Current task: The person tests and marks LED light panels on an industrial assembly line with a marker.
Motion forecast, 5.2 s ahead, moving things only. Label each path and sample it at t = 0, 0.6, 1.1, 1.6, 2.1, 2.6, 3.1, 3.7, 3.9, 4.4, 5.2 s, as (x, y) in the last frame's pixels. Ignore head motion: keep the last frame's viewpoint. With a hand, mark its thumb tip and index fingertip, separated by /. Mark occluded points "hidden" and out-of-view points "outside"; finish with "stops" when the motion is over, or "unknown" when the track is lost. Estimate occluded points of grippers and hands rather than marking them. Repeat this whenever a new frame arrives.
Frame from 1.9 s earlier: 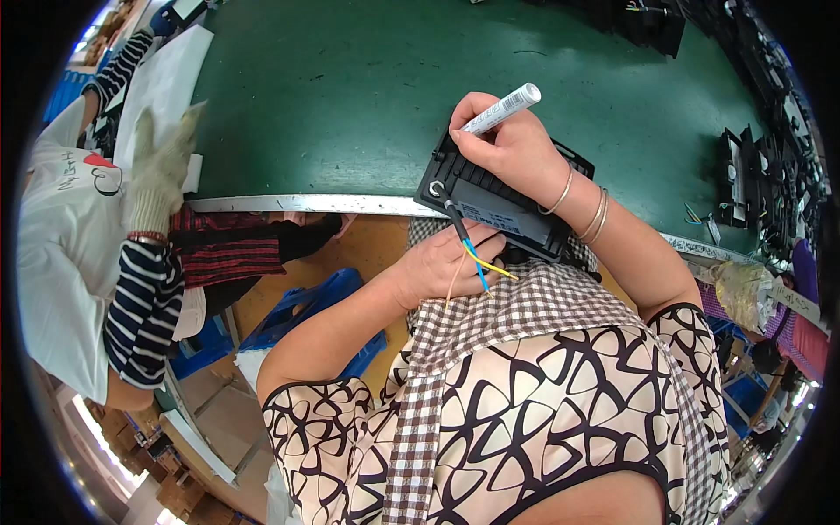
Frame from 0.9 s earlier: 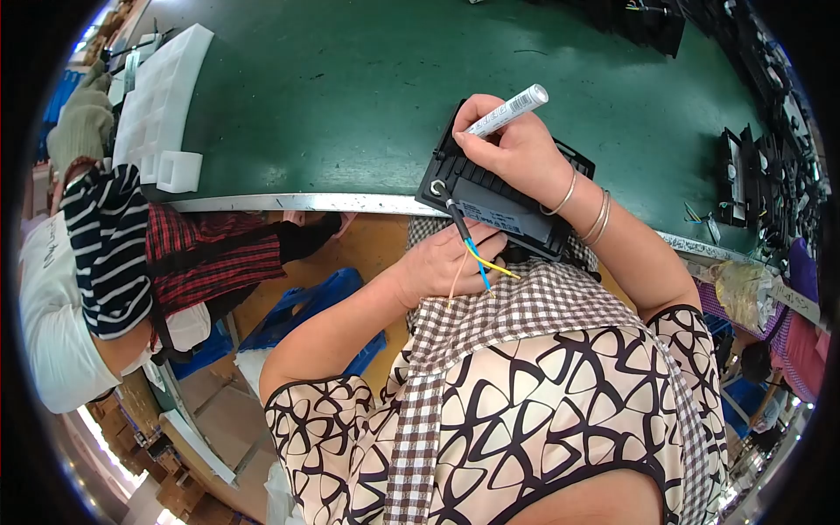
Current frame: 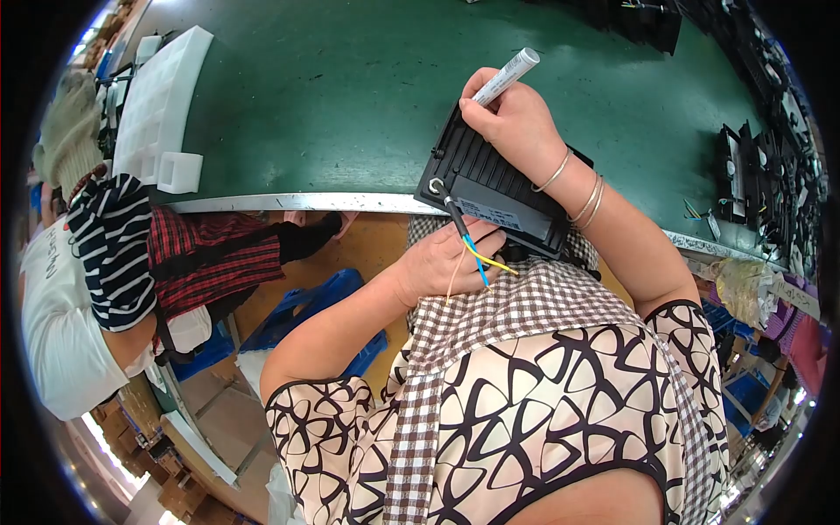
white-barrelled black marker: (503, 79) (516, 74) (604, 119) (585, 129) (583, 124) (574, 119) (580, 109) (591, 129) (607, 126) (613, 140) (651, 179)
right hand: (468, 106)/(473, 109) (476, 96)/(478, 100) (554, 125)/(557, 131) (543, 137)/(545, 140) (540, 131)/(540, 135) (531, 128)/(532, 130) (536, 115)/(536, 120) (552, 138)/(552, 140) (563, 128)/(562, 130) (573, 145)/(573, 148) (608, 177)/(611, 178)

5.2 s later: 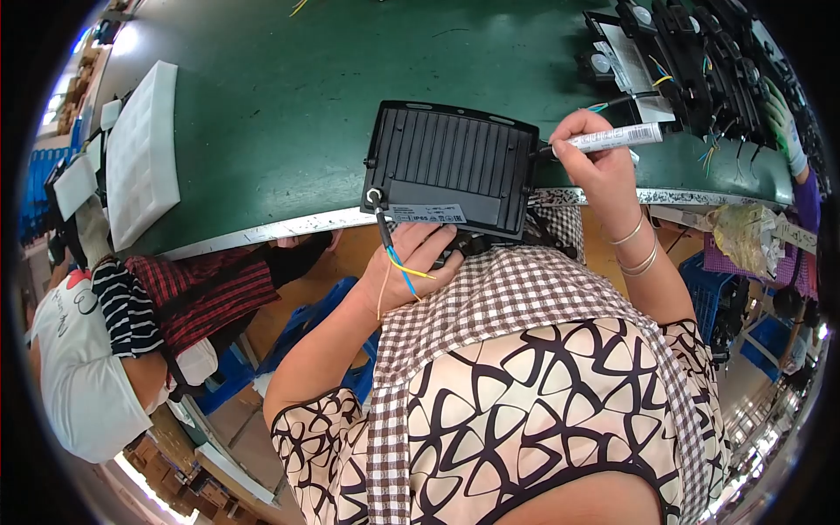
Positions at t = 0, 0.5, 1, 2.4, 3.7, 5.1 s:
white-barrelled black marker: (606, 139) (596, 167) (586, 194) (601, 125) (606, 138) (678, 172)
black LED floodlight with sensor: (450, 168) (452, 167) (453, 167) (454, 168) (450, 169) (291, 122)
left hand: (445, 262)/(452, 256) (442, 265)/(453, 255) (442, 262)/(456, 256) (444, 261)/(457, 257) (449, 264)/(454, 256) (213, 193)/(215, 170)

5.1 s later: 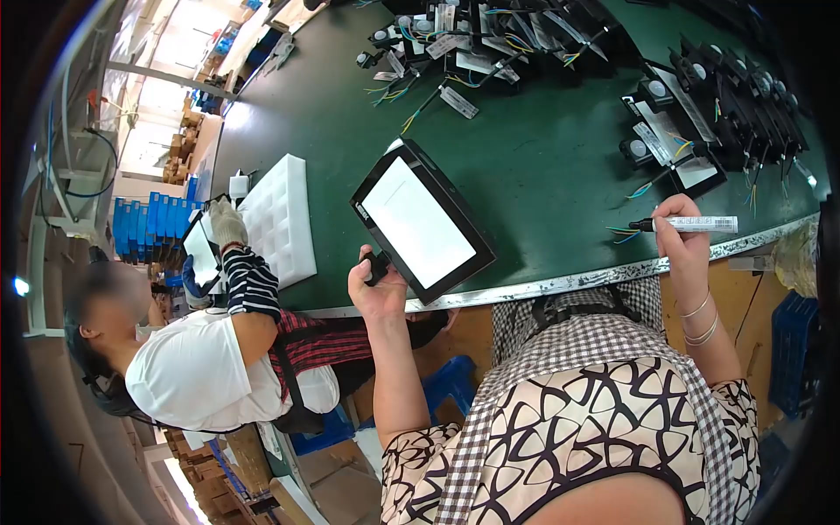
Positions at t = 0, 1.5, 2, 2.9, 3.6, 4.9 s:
white-barrelled black marker: (689, 224) (667, 243) (664, 257) (666, 263) (622, 242) (599, 248)
black LED floodlight with sensor: (420, 220) (350, 143) stops
black LED floodlight with sensor: hidden (411, 17) (411, 17) (366, 74) (480, 222) (488, 222)
left hand: (364, 265)/(365, 249) (409, 132)/(415, 128) (385, 42)/(389, 45) (317, 94)/(329, 91) (408, 220)/(421, 216) (416, 222)/(428, 215)
right hand: (656, 218)/(658, 218) (640, 244)/(643, 241) (632, 249)/(638, 244) (632, 254)/(639, 244) (589, 250)/(590, 247) (567, 256)/(571, 254)

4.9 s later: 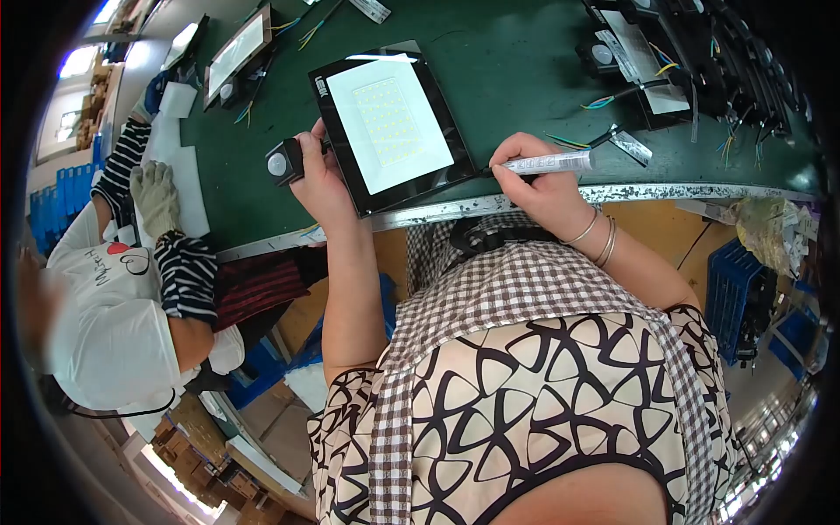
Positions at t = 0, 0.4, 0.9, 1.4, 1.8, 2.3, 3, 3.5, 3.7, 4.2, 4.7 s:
white-barrelled black marker: (539, 164) (549, 161) (577, 146) (568, 133) (539, 117) (526, 110) (545, 65) (530, 139) (524, 143) (529, 113) (566, 116)
black LED floodlight with sensor: (391, 126) (394, 127) (399, 120) (388, 96) (387, 97) (384, 96) (383, 98) (380, 101) (379, 101) (382, 102) (355, 131)
left hand: (300, 134)/(317, 124) (304, 134)/(314, 126) (288, 165)/(312, 153) (399, 206)/(376, 190) (397, 205)/(372, 186) (397, 204)/(371, 190) (392, 202)/(370, 191) (389, 201)/(370, 191) (390, 202)/(369, 192) (391, 204)/(371, 195) (283, 197)/(302, 188)
right hand: (497, 171)/(502, 169) (504, 161)/(509, 160) (527, 143)/(530, 141) (522, 132)/(524, 131) (495, 131)/(497, 130) (482, 121)/(487, 121) (499, 69)/(501, 72) (484, 156)/(487, 155) (480, 157)/(483, 154) (484, 121)/(487, 121) (519, 113)/(520, 114)

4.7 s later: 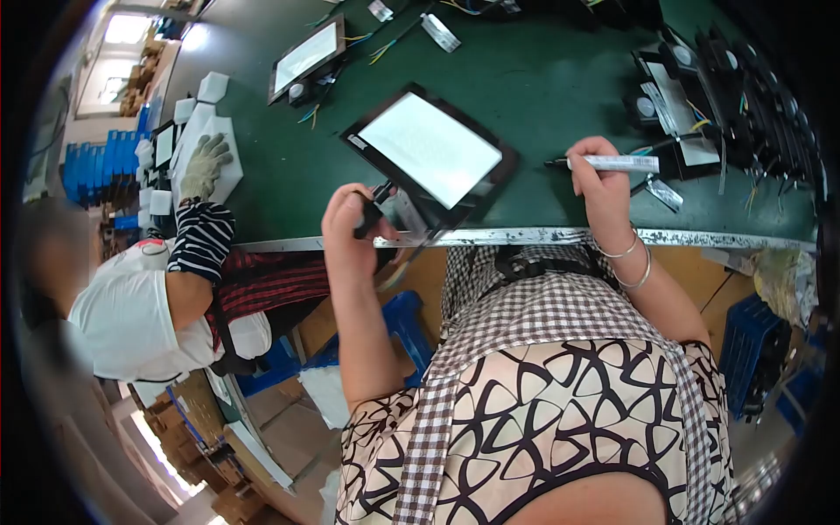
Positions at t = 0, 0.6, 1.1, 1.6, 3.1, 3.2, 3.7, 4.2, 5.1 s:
white-barrelled black marker: (610, 163) (602, 166) (604, 165) (639, 157) (562, 111) (558, 110) (554, 110) (423, 138) (408, 123)
black LED floodlight with sensor: (430, 151) (404, 162) (399, 150) (456, 192) (460, 196) stops
left hand: (350, 199)/(366, 194) (318, 174)/(332, 167) (304, 141)/(318, 138) (465, 282)/(477, 280) (468, 290)/(480, 284) (469, 290)/(481, 284) (471, 289)/(482, 284) (472, 291)/(484, 286) (475, 289)/(491, 283)
right hand: (570, 156)/(571, 157) (561, 162)/(563, 161) (564, 160)/(566, 160) (599, 143)/(599, 141) (523, 127)/(526, 130) (521, 128)/(525, 129) (515, 126)/(520, 128) (407, 176)/(414, 173) (390, 157)/(397, 156)

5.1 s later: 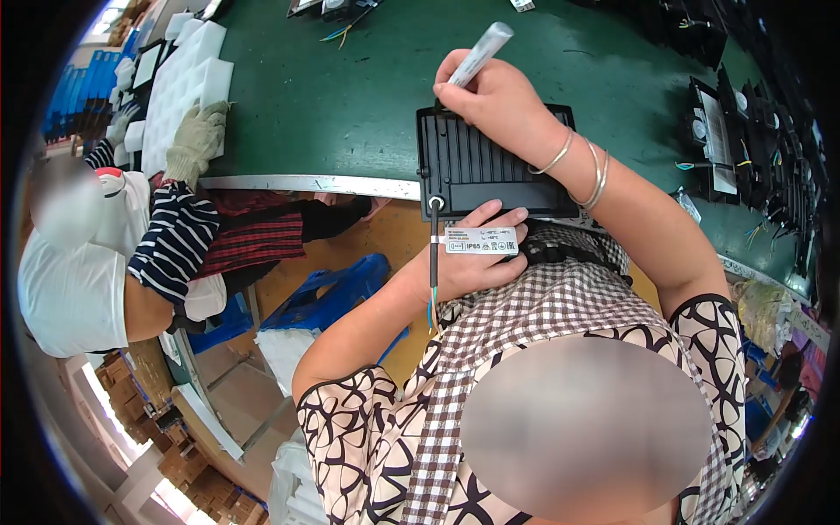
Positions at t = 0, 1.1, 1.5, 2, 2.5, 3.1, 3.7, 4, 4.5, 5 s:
white-barrelled black marker: (475, 59) (669, 172) (650, 187) (650, 190) (653, 192) (658, 185) (634, 192) (629, 182) (609, 182) (613, 178)
black LED floodlight with sensor: (496, 160) (303, 114) (263, 76) (263, 63) stops
black LED floodlight with sensor: hidden outside outside outside outside outside (491, 99) (492, 108) stops
left hand: (499, 263)/(520, 260) (215, 142)/(226, 139) (206, 116)/(220, 121) outside outside outside (399, 87)/(404, 64) (406, 69)/(414, 61) (404, 76)/(413, 67) (404, 75)/(410, 65)
right hand: (442, 90)/(447, 93) (640, 155)/(640, 157) (616, 176)/(619, 176) (618, 176)/(624, 177) (620, 176)/(628, 173) (624, 170)/(626, 171) (597, 188)/(599, 186) (589, 184)/(591, 183) (572, 187)/(575, 186) (573, 179)/(574, 179)

